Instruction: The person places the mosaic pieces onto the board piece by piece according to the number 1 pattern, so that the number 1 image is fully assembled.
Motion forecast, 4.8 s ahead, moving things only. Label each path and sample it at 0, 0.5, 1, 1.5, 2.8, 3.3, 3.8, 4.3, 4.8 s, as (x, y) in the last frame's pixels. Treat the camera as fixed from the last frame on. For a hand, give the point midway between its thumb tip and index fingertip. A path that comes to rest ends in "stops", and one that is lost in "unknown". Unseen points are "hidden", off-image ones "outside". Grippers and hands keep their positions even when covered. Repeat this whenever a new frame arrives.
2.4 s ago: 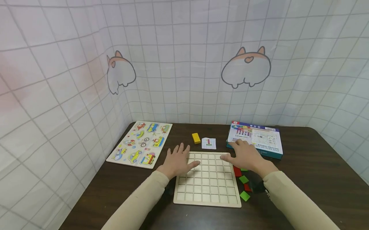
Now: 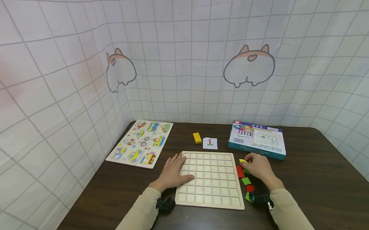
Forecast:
yellow wedge-shaped mosaic tile: (243, 161) (243, 160) (237, 156) (224, 160) (201, 160) stops
right hand: (241, 161) (241, 160) (234, 156) (221, 160) (200, 158) (200, 159) (199, 159) (202, 160) (216, 159)

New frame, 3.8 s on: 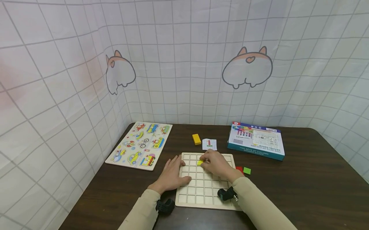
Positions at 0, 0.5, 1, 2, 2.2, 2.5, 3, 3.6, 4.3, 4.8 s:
red square mosaic tile: (239, 169) (239, 169) (239, 169) (239, 169) (239, 169) (239, 169) (239, 168) (240, 166) (242, 164) (241, 161)
right hand: (199, 161) (202, 161) (216, 161) (242, 161) (241, 164) (239, 165) (238, 165) (239, 165) (240, 163) (239, 159)

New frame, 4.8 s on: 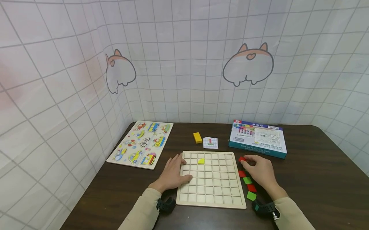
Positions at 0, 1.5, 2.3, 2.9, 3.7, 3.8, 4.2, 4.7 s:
red square mosaic tile: (243, 159) (210, 160) stops
right hand: (240, 158) (208, 158) (207, 159) (207, 159) (206, 159) (206, 159) (208, 160) (216, 160)

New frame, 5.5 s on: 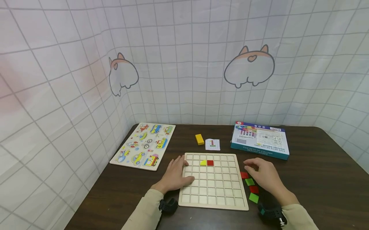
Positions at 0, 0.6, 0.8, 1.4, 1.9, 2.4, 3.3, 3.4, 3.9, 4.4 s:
red square mosaic tile: (244, 175) (244, 175) (244, 175) (245, 174) (245, 172) (241, 168) (230, 170) (229, 171) (223, 172) (217, 170)
right hand: (242, 163) (240, 173) (241, 173) (241, 173) (242, 171) (238, 167) (227, 169) (225, 170) (219, 172) (214, 169)

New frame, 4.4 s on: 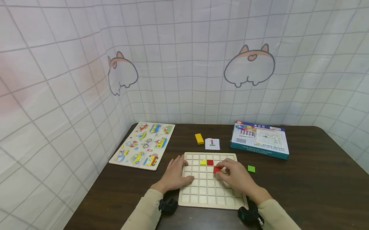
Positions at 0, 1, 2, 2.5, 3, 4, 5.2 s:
red square mosaic tile: (217, 170) (211, 166) stops
right hand: (214, 169) (209, 165) (208, 166) (208, 166) (208, 167) (213, 166) (247, 164)

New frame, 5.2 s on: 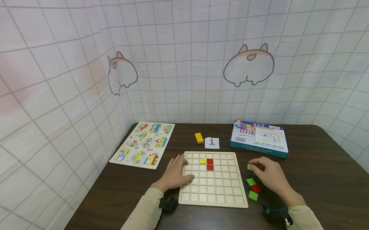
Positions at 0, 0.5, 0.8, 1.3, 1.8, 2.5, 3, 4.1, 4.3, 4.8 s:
red square mosaic tile: (256, 188) (256, 188) (256, 188) (256, 188) (256, 189) (261, 185) (261, 177) (255, 168) (251, 167) (243, 167)
right hand: (246, 163) (252, 172) (254, 177) (253, 184) (254, 186) (257, 183) (258, 177) (252, 167) (248, 167) (239, 166)

